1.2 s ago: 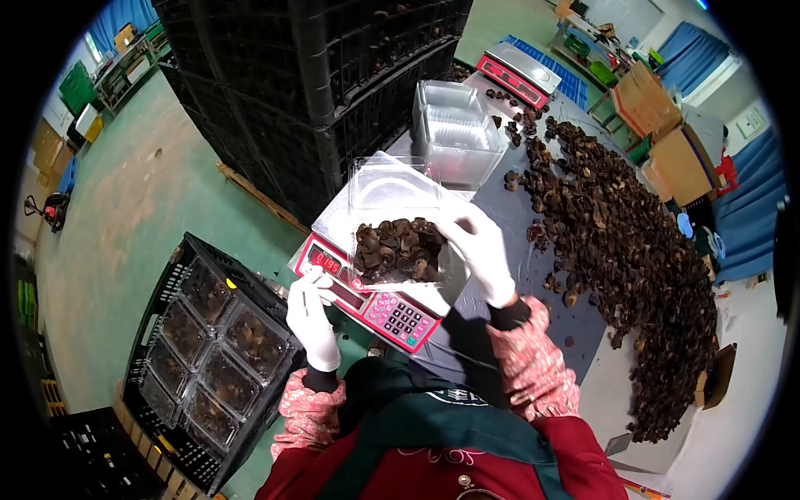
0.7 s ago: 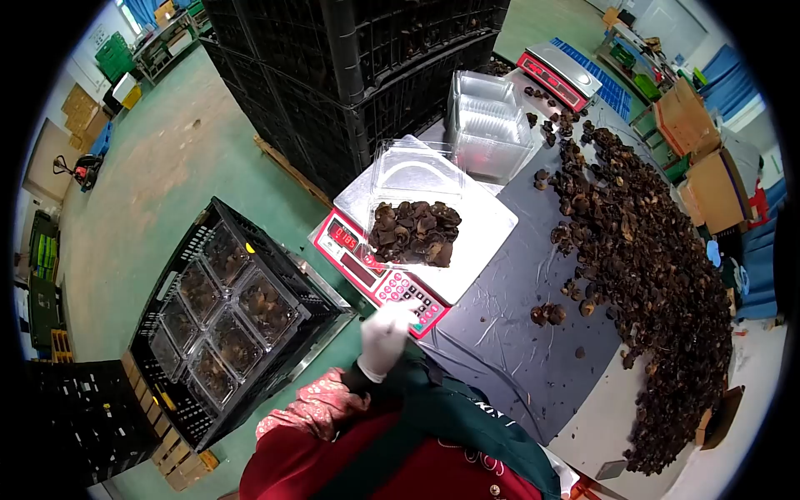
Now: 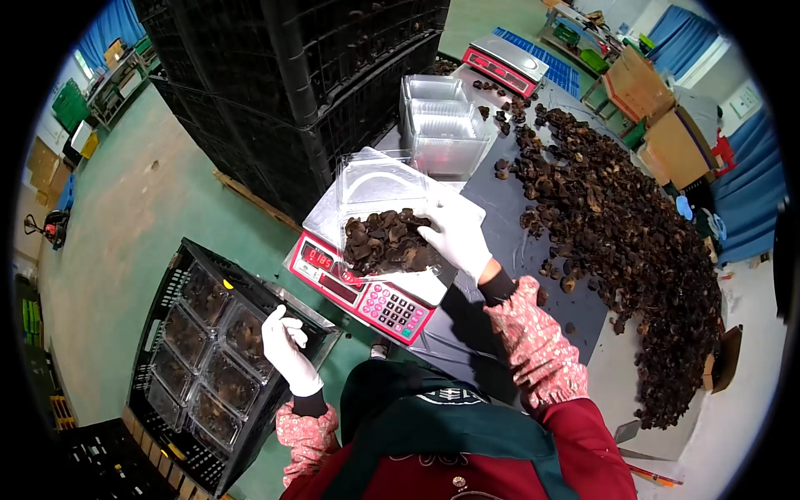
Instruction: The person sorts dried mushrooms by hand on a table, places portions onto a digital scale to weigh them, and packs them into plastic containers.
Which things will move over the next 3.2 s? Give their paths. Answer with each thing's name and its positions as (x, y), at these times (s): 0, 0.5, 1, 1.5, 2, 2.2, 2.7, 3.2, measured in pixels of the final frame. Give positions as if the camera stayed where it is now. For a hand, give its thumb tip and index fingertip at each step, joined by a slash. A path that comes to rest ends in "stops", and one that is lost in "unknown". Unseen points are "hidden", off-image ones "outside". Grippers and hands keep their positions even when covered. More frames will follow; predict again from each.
dark dried mushroom piece: hidden hidden (413, 207) (509, 292) (507, 289) (499, 295) hidden hidden
left hand: (274, 320)/(282, 306) (298, 304)/(309, 292) (314, 303)/(325, 292) (256, 322)/(264, 307) (320, 308)/(331, 296) (387, 316)/(401, 310) (322, 288)/(329, 272) (338, 266)/(355, 261)
right hand: (424, 228)/(421, 216) (431, 202)/(428, 200) (426, 210)/(424, 205) (517, 294)/(521, 295) (520, 291)/(513, 294) (512, 296)/(505, 297) (468, 220)/(470, 210) (448, 220)/(443, 218)

